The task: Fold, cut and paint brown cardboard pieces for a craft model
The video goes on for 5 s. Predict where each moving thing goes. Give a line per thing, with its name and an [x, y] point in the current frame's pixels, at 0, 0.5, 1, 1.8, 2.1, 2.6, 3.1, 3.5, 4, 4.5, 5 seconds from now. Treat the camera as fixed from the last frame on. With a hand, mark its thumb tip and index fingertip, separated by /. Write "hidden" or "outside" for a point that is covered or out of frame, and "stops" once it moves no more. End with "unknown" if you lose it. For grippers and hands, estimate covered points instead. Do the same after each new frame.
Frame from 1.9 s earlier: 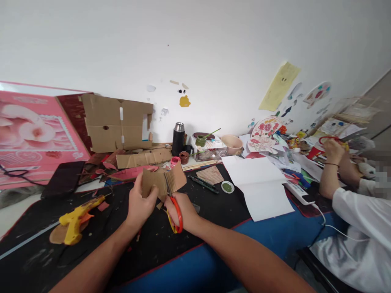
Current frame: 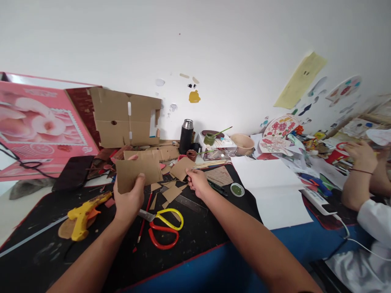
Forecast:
long rectangular brown cardboard piece: [139, 171] [142, 170] [150, 173] [164, 172] [168, 175] [165, 170] [163, 165] [163, 166] [165, 170] [163, 171] [161, 174]
small square brown cardboard piece: [182, 168] [188, 166] [177, 184] [183, 180] stops
left hand: [146, 172]/[141, 167] [148, 172]/[143, 164] [155, 173]/[150, 168] [158, 171]/[153, 181] [157, 169]/[155, 181] [152, 175]/[158, 167] [153, 168]/[150, 159] [152, 164]/[150, 171] [156, 167]/[155, 175] [155, 166]/[152, 175] [155, 169]/[152, 177]
right hand: [183, 165]/[191, 174] [195, 170]/[195, 170] [176, 172]/[176, 181] [175, 165]/[175, 174] [173, 168]/[175, 176] [190, 156]/[178, 167] [181, 162]/[183, 172] [180, 162]/[182, 173] [180, 164]/[183, 174] [177, 166]/[177, 177] [175, 168]/[176, 182]

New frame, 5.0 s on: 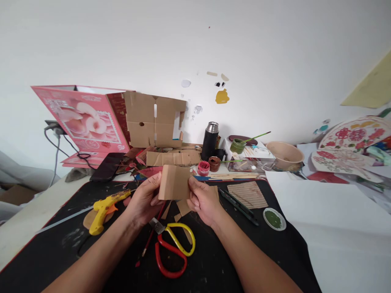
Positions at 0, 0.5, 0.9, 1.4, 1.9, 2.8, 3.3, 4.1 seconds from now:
long rectangular brown cardboard piece: [174, 182] [178, 192] [179, 184] [176, 188] [175, 185] [179, 184] [176, 191] [171, 191]
left hand: [168, 176]/[165, 183] [171, 174]/[167, 184] [166, 170]/[173, 177] [173, 177]/[175, 181] [177, 179]/[178, 179] [175, 176]/[175, 181] [174, 175]/[173, 179] [171, 177]/[168, 180]
right hand: [191, 178]/[191, 194] [196, 173]/[191, 186] [189, 178]/[188, 188] [183, 185]/[184, 192] [183, 184]/[183, 191] [185, 181]/[185, 188] [180, 186]/[183, 196] [179, 188]/[182, 198]

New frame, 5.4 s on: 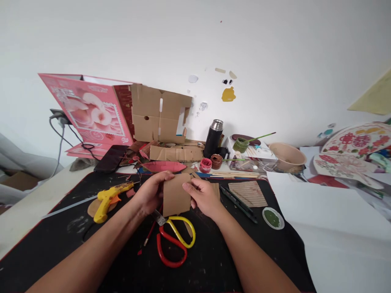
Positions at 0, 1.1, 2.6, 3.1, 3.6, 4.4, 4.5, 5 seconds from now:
long rectangular brown cardboard piece: [177, 195] [182, 200] [186, 173] [184, 175] stops
left hand: [176, 177]/[169, 180] [187, 189]/[188, 176] [174, 169]/[171, 174] [175, 171]/[180, 170] [175, 172]/[180, 170] [176, 174]/[184, 173] [177, 173]/[183, 174] [174, 172]/[181, 169]
right hand: [181, 183]/[189, 193] [186, 178]/[188, 188] [202, 166]/[198, 175] [199, 169]/[193, 179] stops

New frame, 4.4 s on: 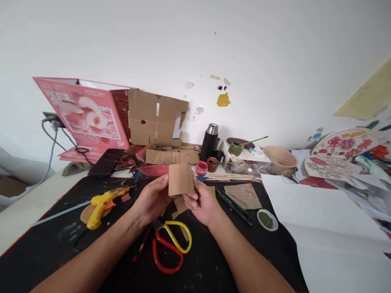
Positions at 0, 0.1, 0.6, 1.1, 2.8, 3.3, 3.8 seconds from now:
long rectangular brown cardboard piece: [181, 179] [182, 179] [179, 179] [183, 178] [172, 185] [172, 185] [175, 182]

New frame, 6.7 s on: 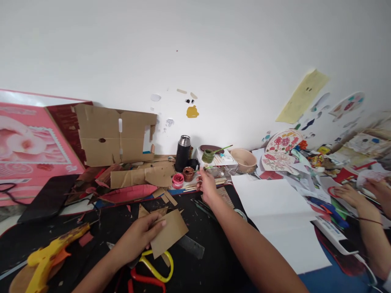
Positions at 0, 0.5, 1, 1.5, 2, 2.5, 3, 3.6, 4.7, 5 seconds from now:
thin green-handled paintbrush: [202, 173] [199, 169] [204, 169] [209, 171] [212, 176] [212, 177] [218, 179] [215, 180] [213, 177] [213, 176]
right hand: [200, 164]/[199, 173] [194, 164]/[193, 172] [203, 163]/[198, 171] [208, 165]/[203, 173] [211, 170]/[206, 178] [207, 173]/[204, 184] [212, 171]/[208, 182] [206, 172]/[201, 180] [205, 170]/[202, 179] [204, 169]/[202, 178]

